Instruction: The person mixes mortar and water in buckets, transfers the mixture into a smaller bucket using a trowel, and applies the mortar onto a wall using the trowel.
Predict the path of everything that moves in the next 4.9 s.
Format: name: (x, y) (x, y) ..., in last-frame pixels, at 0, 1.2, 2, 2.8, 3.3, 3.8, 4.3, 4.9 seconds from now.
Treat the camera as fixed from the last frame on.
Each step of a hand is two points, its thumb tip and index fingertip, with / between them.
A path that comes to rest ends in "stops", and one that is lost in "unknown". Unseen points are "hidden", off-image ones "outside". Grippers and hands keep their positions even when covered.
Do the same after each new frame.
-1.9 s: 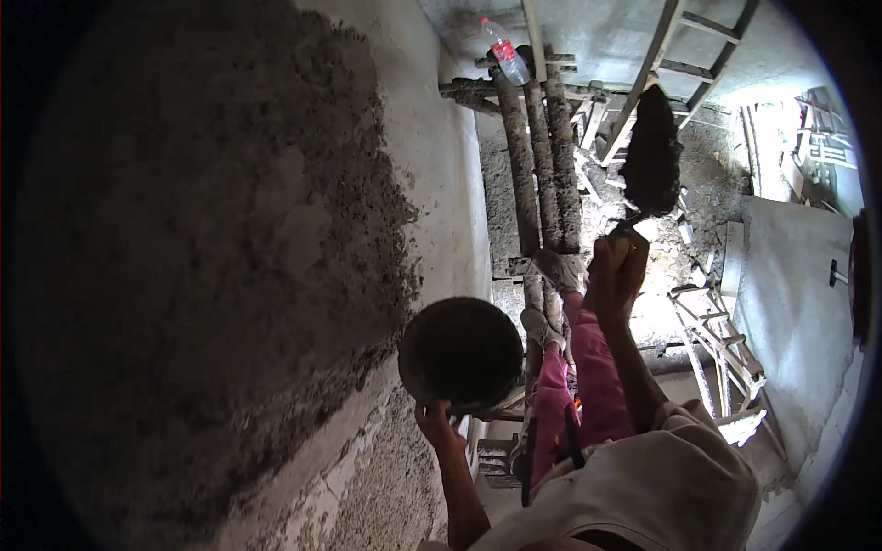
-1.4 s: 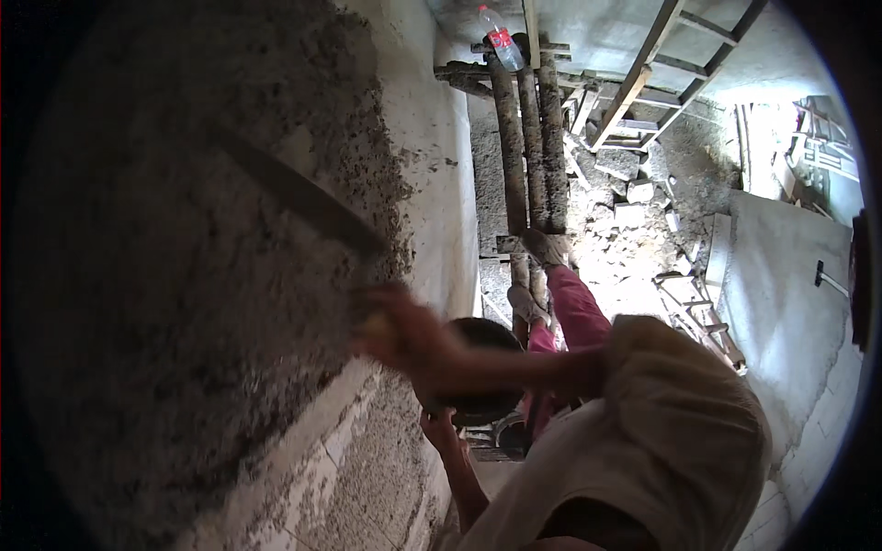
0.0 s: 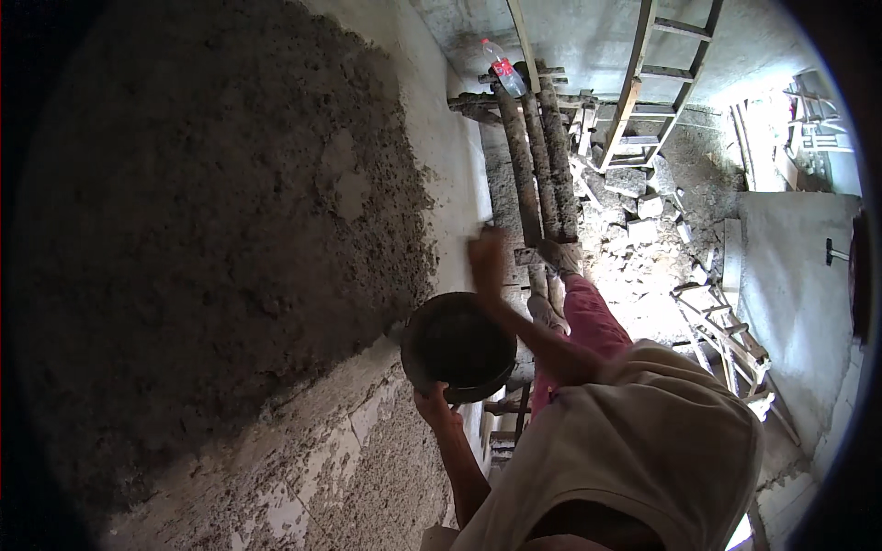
small black bucket: (458, 347) (499, 334) (454, 368) (452, 367) (448, 365) (478, 352) (474, 296) (459, 380)
wooden-handled trowel: hidden (515, 356) (611, 137) (473, 335) (481, 311) (494, 361) (526, 286) (291, 192)
left hand: (443, 385)/(426, 379) (471, 351)/(439, 328) (439, 408)/(419, 399) (436, 392)/(411, 382) (432, 372)/(370, 358) (449, 353)/(396, 328) (446, 328)/(426, 320) (447, 397)/(414, 399)
right hand: (463, 242)/(482, 228) (543, 366)/(529, 357) (539, 216)/(548, 204) (520, 364)/(512, 342) (508, 325)/(501, 313) (535, 383)/(519, 373) (561, 315)/(552, 317) (317, 227)/(327, 222)

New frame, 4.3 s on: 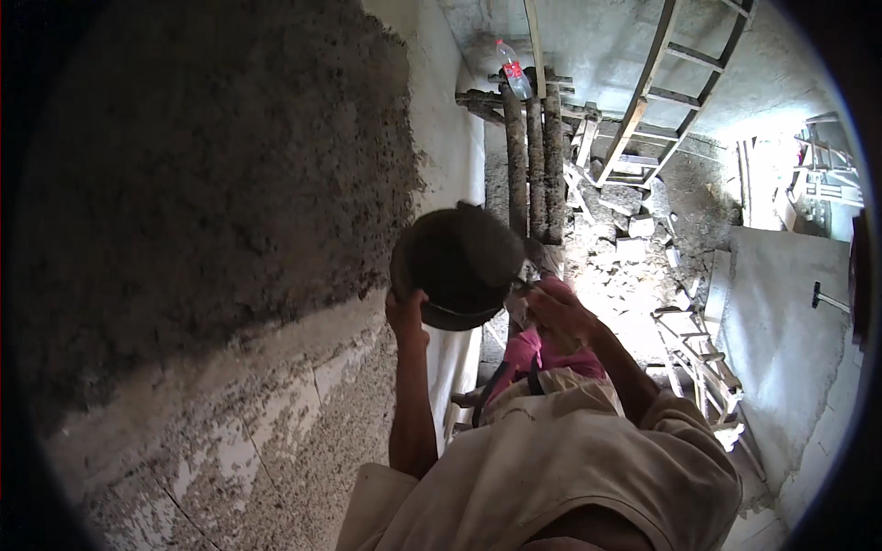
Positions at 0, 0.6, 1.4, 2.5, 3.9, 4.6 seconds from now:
small black bucket: (452, 269) (426, 351) (419, 301) (422, 273) (387, 232) (383, 242)
wooden-handled trowel: (502, 262) (299, 139) (463, 284) (571, 45) (425, 252) (436, 198)
left hand: (421, 294)/(403, 284) (412, 366)/(380, 364) (406, 311)/(360, 290) (395, 301)/(369, 301) (343, 263)/(306, 260) (357, 259)/(319, 254)
right hand: (532, 294)/(524, 296) (316, 172)/(326, 171) (493, 307)/(490, 291) (513, 100)/(527, 93) (457, 267)/(429, 236) (463, 219)/(457, 202)

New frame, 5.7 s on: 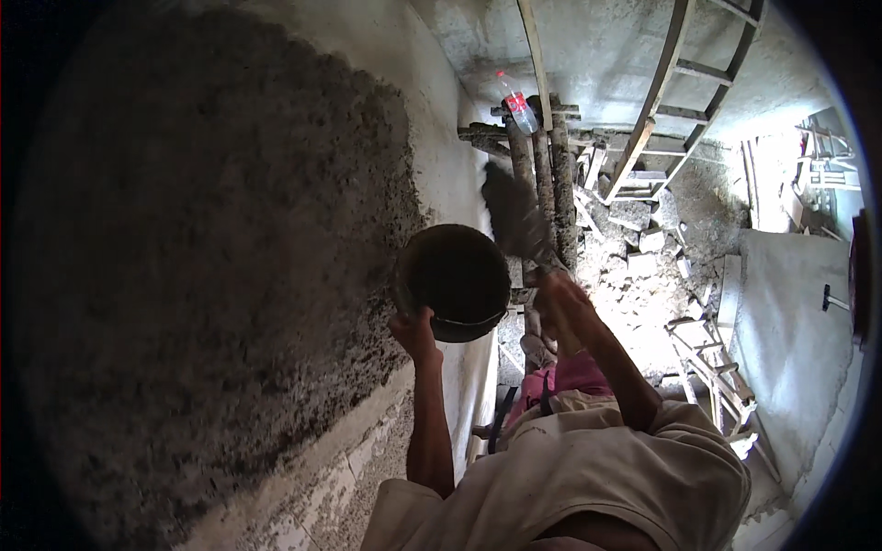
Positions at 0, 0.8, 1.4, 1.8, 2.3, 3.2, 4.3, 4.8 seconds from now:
small black bucket: (452, 282) (451, 364) (426, 324) (472, 337) (451, 285) (442, 351) (385, 362) (398, 379)
wooden-handled trowel: (524, 231) (403, 305) (477, 282) (510, 328) (494, 286) (357, 297) (409, 277) (473, 306)
left hand: (428, 311)/(408, 315) (426, 369)/(403, 372) (402, 336)/(367, 340) (469, 344)/(439, 336) (421, 315)/(401, 319) (412, 369)/(393, 376) (369, 377)/(338, 392) (398, 392)/(364, 414)
right hand: (552, 280)/(536, 279) (453, 370)/(442, 352) (525, 328)/(526, 304) (519, 343)/(527, 342) (537, 318)/(525, 323) (418, 377)/(397, 358) (467, 324)/(456, 303) (488, 322)/(501, 300)

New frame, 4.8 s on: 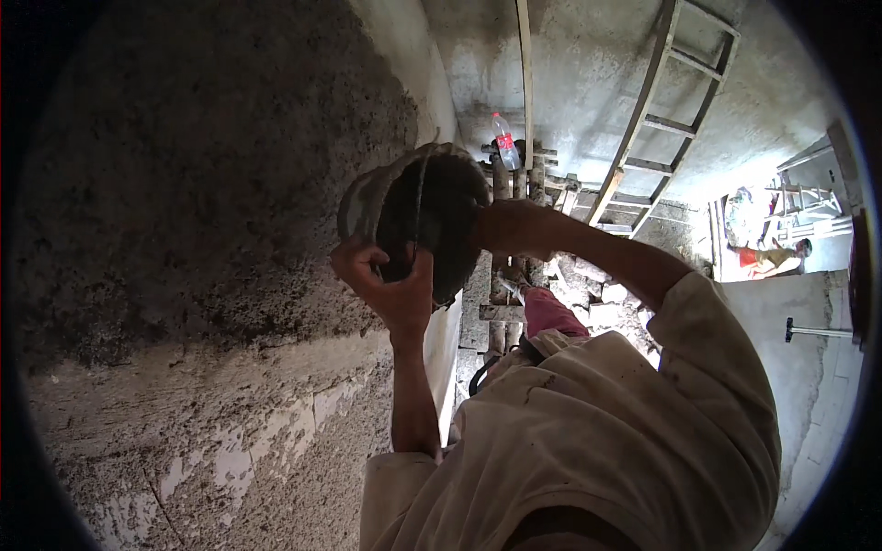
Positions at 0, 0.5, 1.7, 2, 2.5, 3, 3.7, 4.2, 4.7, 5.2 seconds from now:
small black bucket: (416, 225) (460, 264) (431, 372) (450, 412) (572, 449) (629, 379) (576, 390) (562, 394) (545, 386) (542, 392)
wooden-handled trowel: (466, 227) (470, 298) (340, 83) (401, 223) (404, 335) (432, 397) (469, 412) (467, 429) (490, 422) (498, 415)
left hand: (409, 248)/(380, 252) (440, 265)/(413, 248) (422, 387)/(412, 402) (463, 440)/(455, 445) (593, 448)/(606, 444) (655, 374)/(656, 369) (593, 387)/(605, 380) (576, 392)/(585, 390) (569, 388)/(577, 388) (563, 396)/(570, 392)
right hand: (477, 237)/(487, 228) (493, 299)/(492, 319) (329, 134)/(336, 123) (432, 272)/(418, 252) (441, 309)/(427, 304) (445, 366)/(430, 369) (471, 397)/(462, 399) (461, 413)/(456, 415) (487, 413)/(481, 409) (507, 410)/(503, 404)

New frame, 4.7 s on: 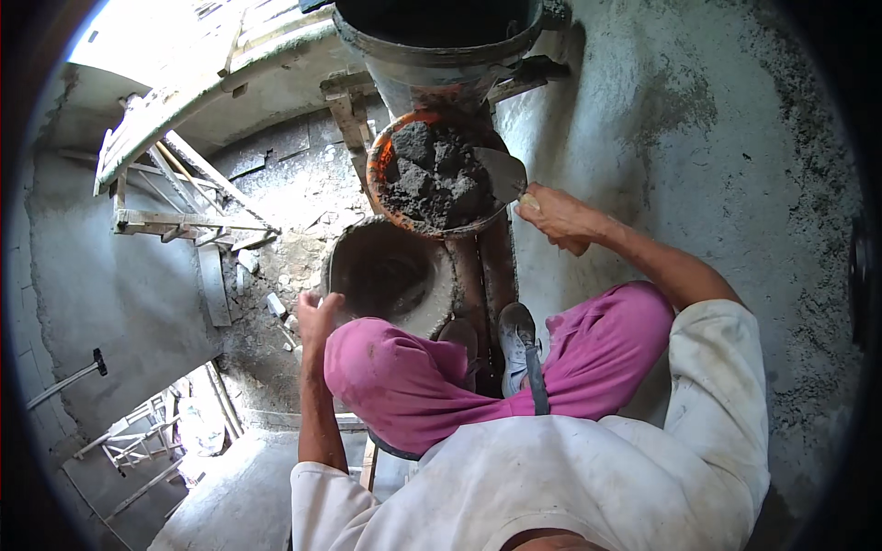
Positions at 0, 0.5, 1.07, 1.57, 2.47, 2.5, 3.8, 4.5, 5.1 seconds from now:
wooden-handled trowel: (507, 182) (489, 202) (480, 218) (478, 219) (482, 128) (482, 121) (487, 187) (501, 138) (451, 215)
left hand: (332, 298)/(317, 295) (340, 284)/(327, 292) (342, 279)/(324, 289) (343, 278)/(328, 284) (334, 275)/(322, 286) (335, 273)/(323, 284) (337, 272)/(326, 287) (339, 278)/(330, 295) (341, 264)/(330, 284)
right hand: (525, 212)/(538, 214) (470, 221)/(482, 231) (473, 228)/(479, 235) (475, 266)/(484, 264) (547, 172)/(540, 156) (546, 164)/(538, 146) (501, 211)/(505, 198) (530, 171)/(540, 156) (445, 230)/(459, 232)

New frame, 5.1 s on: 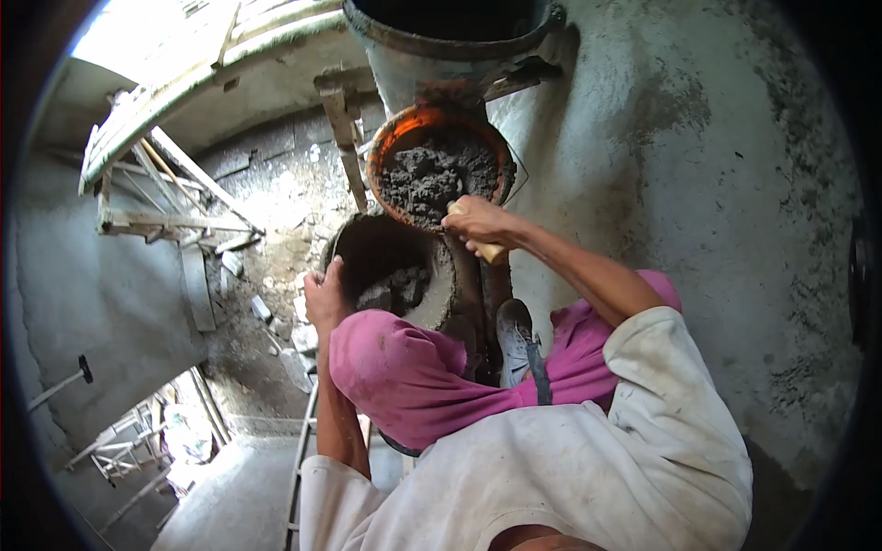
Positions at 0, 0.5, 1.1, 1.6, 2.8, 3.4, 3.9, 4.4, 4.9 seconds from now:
small black bucket: (390, 273) (391, 277) (400, 280) (396, 279) (398, 285) (393, 286) (390, 296) (393, 296) (397, 291)
wooden-handled trowel: (452, 209) (445, 205) (420, 261) (478, 126) (421, 253) (416, 274) stops
left hand: (338, 261)/(325, 281) (338, 271)/(327, 293) (341, 267)/(327, 290) (345, 273)/(331, 296) (347, 281)/(334, 301) (339, 288)/(327, 307) (341, 302)/(331, 321) (346, 301)/(335, 320) (350, 299)/(340, 319)
right hand: (447, 225)/(460, 227) (437, 217)/(446, 220) (482, 283)/(478, 268) (510, 151)/(509, 142) (467, 317)/(453, 313) outside (421, 45)/(420, 40) (446, 37)/(444, 36) (454, 41)/(449, 42)

